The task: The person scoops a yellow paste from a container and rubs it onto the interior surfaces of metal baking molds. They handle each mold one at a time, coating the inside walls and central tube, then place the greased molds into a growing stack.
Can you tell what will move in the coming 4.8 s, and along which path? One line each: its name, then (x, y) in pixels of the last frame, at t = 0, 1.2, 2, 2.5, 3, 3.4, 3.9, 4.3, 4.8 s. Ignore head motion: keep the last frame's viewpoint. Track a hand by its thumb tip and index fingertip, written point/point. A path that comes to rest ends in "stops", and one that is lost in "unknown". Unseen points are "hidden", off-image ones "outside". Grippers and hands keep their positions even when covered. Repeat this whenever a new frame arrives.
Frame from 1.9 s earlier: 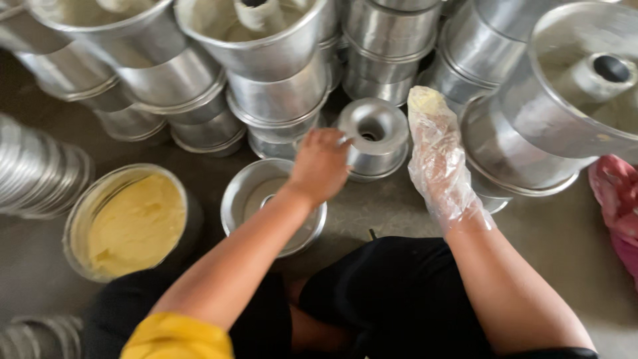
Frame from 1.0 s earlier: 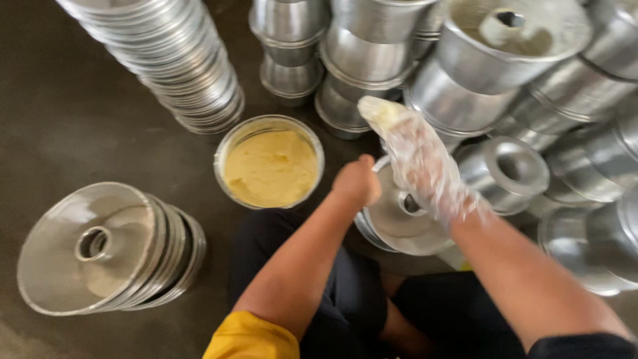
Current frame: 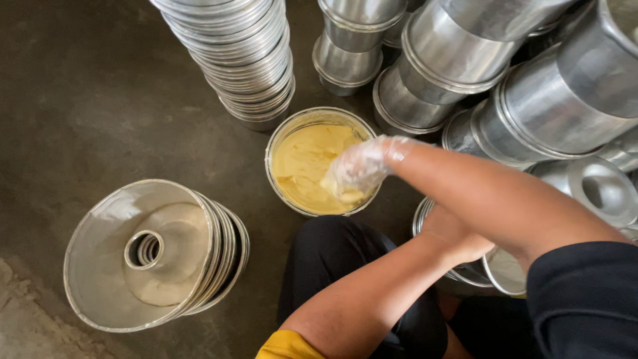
aluminum tube cake mold: (510, 267) (574, 259) (518, 225) (519, 221) (509, 196) (504, 212) (493, 201) (495, 190) (494, 194)
left hand: (512, 216)/(496, 190) (542, 247)/(528, 192) (464, 168)/(496, 175) (471, 168)/(490, 176) (455, 173)/(468, 165) (451, 161)/(475, 166) (435, 166)/(464, 166) (428, 177)/(459, 171) (433, 167)/(457, 172)
right hand: (354, 171)/(340, 163) (569, 247)/(578, 223) (525, 258)/(514, 239) (539, 252)/(520, 224) (482, 261)/(484, 235) (535, 251)/(532, 221) (460, 243)/(462, 220) (474, 233)/(481, 206) (466, 244)/(473, 216)

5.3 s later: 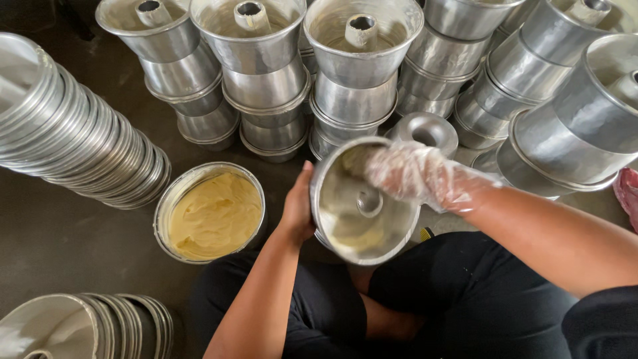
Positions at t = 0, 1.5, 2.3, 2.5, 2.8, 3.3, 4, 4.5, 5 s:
aluminum tube cake mold: (365, 200) (349, 185) (336, 169) (352, 180) (341, 175) (370, 213) (366, 171) (362, 189) (361, 178)
left hand: (308, 164)/(339, 170) (301, 170)/(320, 168) (289, 167)/(310, 163) (332, 202)/(334, 168) (309, 192)/(319, 168) (325, 176)/(347, 180) (331, 205)/(341, 172) (349, 192)/(350, 183) (340, 204)/(339, 176)
right hand: (371, 185)/(359, 171) (375, 192)/(367, 176) (357, 212)/(344, 199) (352, 206)/(342, 189) (363, 214)/(352, 199) (369, 186)/(358, 173) (368, 179)/(358, 173) (353, 198)/(348, 181) (376, 201)/(361, 194)

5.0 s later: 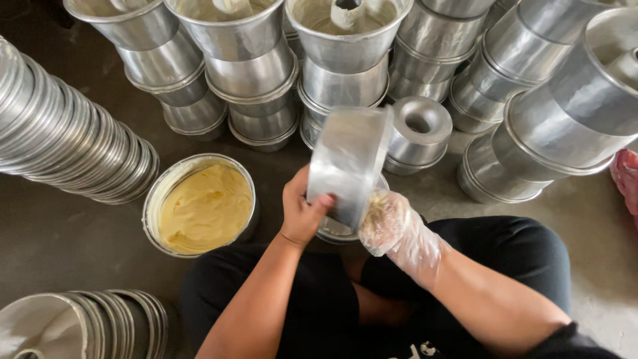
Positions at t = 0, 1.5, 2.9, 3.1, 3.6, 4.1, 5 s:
aluminum tube cake mold: (349, 168) (373, 198) (364, 191) (364, 191) (360, 187) (367, 193) (356, 182)
left hand: (327, 195)/(327, 165) (320, 169)/(344, 166) (314, 172)/(338, 167) (311, 170)/(337, 165) (299, 165)/(334, 159) (312, 170)/(338, 166) (309, 176)/(331, 171)
right hand: (367, 190)/(351, 183) (353, 189)/(351, 179) (378, 165)/(372, 155) (359, 196)/(351, 184) (388, 179)/(376, 165) (353, 206)/(352, 197) (366, 201)/(359, 185)

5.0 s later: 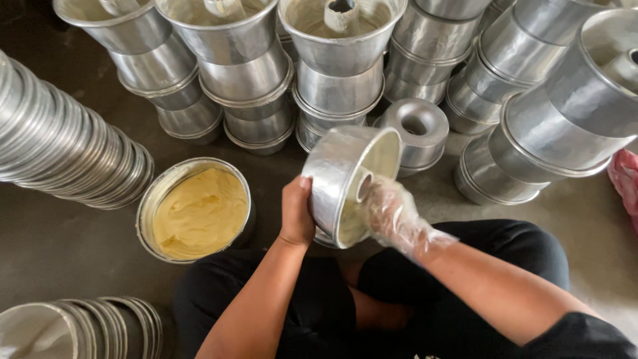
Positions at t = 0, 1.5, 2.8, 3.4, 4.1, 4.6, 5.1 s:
aluminum tube cake mold: (351, 185) (429, 107) stops
left hand: (303, 180)/(326, 175) (362, 148)/(361, 143) (230, 173)/(242, 169) (192, 191)/(188, 190) (163, 230)/(146, 224) (312, 191)/(307, 179) (306, 186)/(299, 181)
right hand: (362, 204)/(355, 188) (443, 116)/(431, 111) (431, 118)/(422, 112) (439, 115)/(431, 110) (322, 155)/(311, 151) (365, 177)/(356, 175) (359, 175)/(358, 173)

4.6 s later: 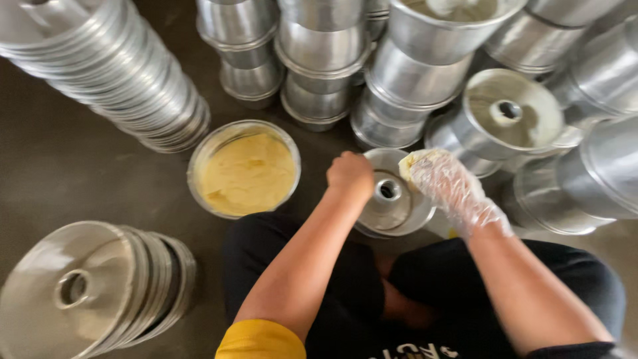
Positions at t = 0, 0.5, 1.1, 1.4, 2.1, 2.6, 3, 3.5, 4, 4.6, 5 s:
aluminum tube cake mold: (389, 190) (390, 191) (416, 190) (402, 184) (337, 124) (201, 84) (198, 85) (248, 93) (316, 126) (342, 139) (376, 182)
left hand: (359, 177)/(356, 164) (353, 171)/(346, 165) (375, 162)/(379, 167) (395, 172)/(398, 173) (336, 144)/(330, 130) (221, 129)/(221, 122) (152, 142)/(170, 96) (184, 135)/(210, 97) (249, 145)/(282, 118) (295, 142)/(316, 140) (328, 131)/(358, 145)
right hand: (420, 174)/(411, 170) (418, 170)/(417, 168) (408, 191)/(409, 174) (383, 200)/(381, 184) (324, 118)/(310, 116) (286, 131)/(287, 128) (283, 181)/(283, 177) (362, 129)/(359, 122) (333, 175)/(323, 158) (372, 163)/(363, 148) (389, 139)/(381, 129)

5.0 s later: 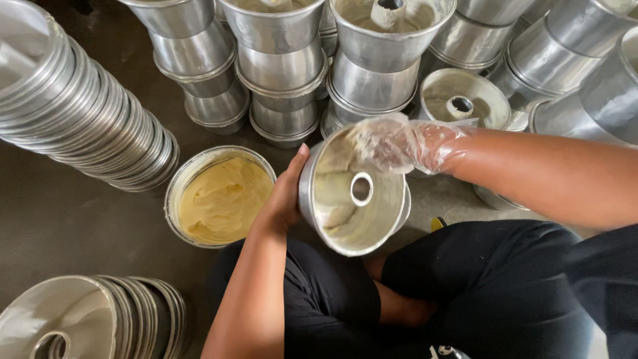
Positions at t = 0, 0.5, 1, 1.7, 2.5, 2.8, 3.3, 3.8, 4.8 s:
aluminum tube cake mold: (353, 187) (316, 146) (347, 142) (323, 155) (359, 192) (346, 168) (353, 170) (404, 217) (516, 92)
left hand: (301, 146)/(331, 155) (283, 160)/(297, 156) (294, 163)/(324, 143) (273, 161)/(298, 143) (309, 153)/(339, 160) (305, 163)/(326, 156) (311, 165)/(329, 152) (368, 156)/(394, 172) (523, 159)/(507, 103)
right hand: (359, 145)/(350, 138) (350, 194)/(343, 179) (358, 171)/(347, 153) (352, 203)/(336, 189) (369, 164)/(352, 158) (353, 214)/(340, 206) (388, 178)/(390, 182) (427, 179)/(414, 186) (505, 126)/(486, 117)

